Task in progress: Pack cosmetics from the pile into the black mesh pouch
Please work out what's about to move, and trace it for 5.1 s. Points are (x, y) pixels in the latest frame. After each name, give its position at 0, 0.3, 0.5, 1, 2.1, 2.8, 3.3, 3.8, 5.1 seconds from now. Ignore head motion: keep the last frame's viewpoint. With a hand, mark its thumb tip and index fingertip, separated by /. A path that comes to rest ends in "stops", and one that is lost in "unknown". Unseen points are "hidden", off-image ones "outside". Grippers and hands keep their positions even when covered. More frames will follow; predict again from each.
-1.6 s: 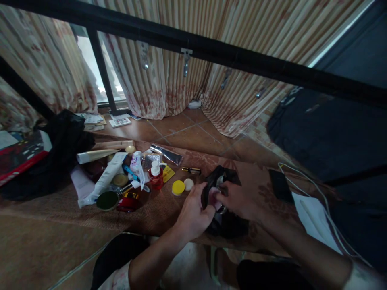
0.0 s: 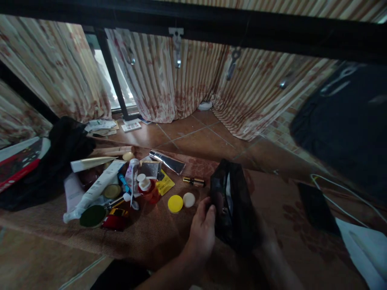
left hand: (211, 205)/(212, 199) (214, 208)/(211, 196) (210, 207)/(206, 195) (217, 207)/(213, 188) (221, 204)/(225, 178) stops

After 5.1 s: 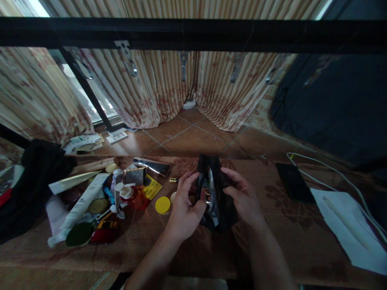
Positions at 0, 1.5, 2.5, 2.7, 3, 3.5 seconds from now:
left hand: (203, 198)/(202, 175) (200, 197)/(200, 175) (207, 193)/(201, 177) (207, 194)/(202, 178) (194, 189)/(193, 175) (181, 206)/(182, 199)
right hand: (224, 189)/(221, 170) (223, 188)/(221, 170) (220, 183)/(220, 171) (221, 181)/(222, 171) (227, 178)/(230, 172) (227, 179)/(230, 174)

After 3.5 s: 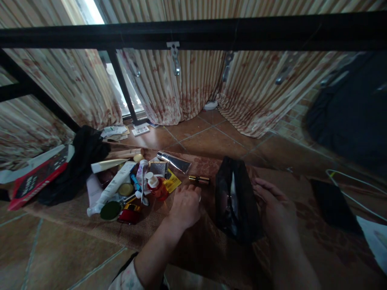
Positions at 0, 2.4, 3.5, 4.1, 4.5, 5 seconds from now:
gold and black lipstick: (199, 179) (209, 179) (213, 177) (205, 176) (204, 182) (202, 184)
left hand: (200, 204)/(200, 197) (212, 185)/(212, 177) (214, 183)/(212, 174) (208, 182)/(206, 178) (202, 187)/(204, 184) (202, 188)/(204, 184)

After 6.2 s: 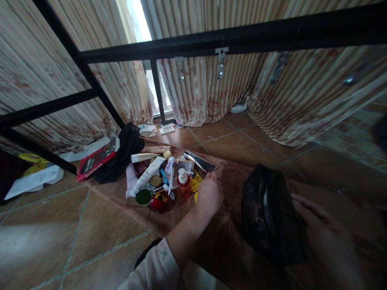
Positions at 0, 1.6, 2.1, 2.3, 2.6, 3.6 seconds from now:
black mesh pouch: (272, 215) (269, 216) (269, 215) (269, 215) (269, 217) (270, 223)
pale gold squeeze tube: (143, 157) (143, 157) (148, 156) (148, 160) (148, 184) (282, 198)
left hand: (217, 183)/(221, 174) (126, 169)/(126, 161) (142, 161)/(145, 157) (139, 160)/(141, 156) (142, 187)/(155, 185) (281, 210)/(280, 188)

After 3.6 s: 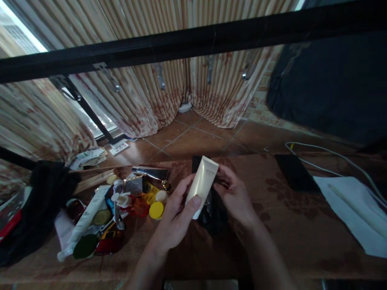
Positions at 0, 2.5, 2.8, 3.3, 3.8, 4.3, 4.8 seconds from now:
black mesh pouch: (212, 206) (206, 199) (206, 199) (208, 196) (199, 196) (202, 198) (205, 200)
pale gold squeeze tube: (202, 186) (76, 204) (83, 199) (89, 196) stops
left hand: (201, 197)/(201, 177) (78, 217)/(67, 209) (90, 214)/(84, 207) (52, 211)/(26, 196) (187, 210)/(184, 182) (184, 212)/(183, 185) (199, 209)/(189, 185)

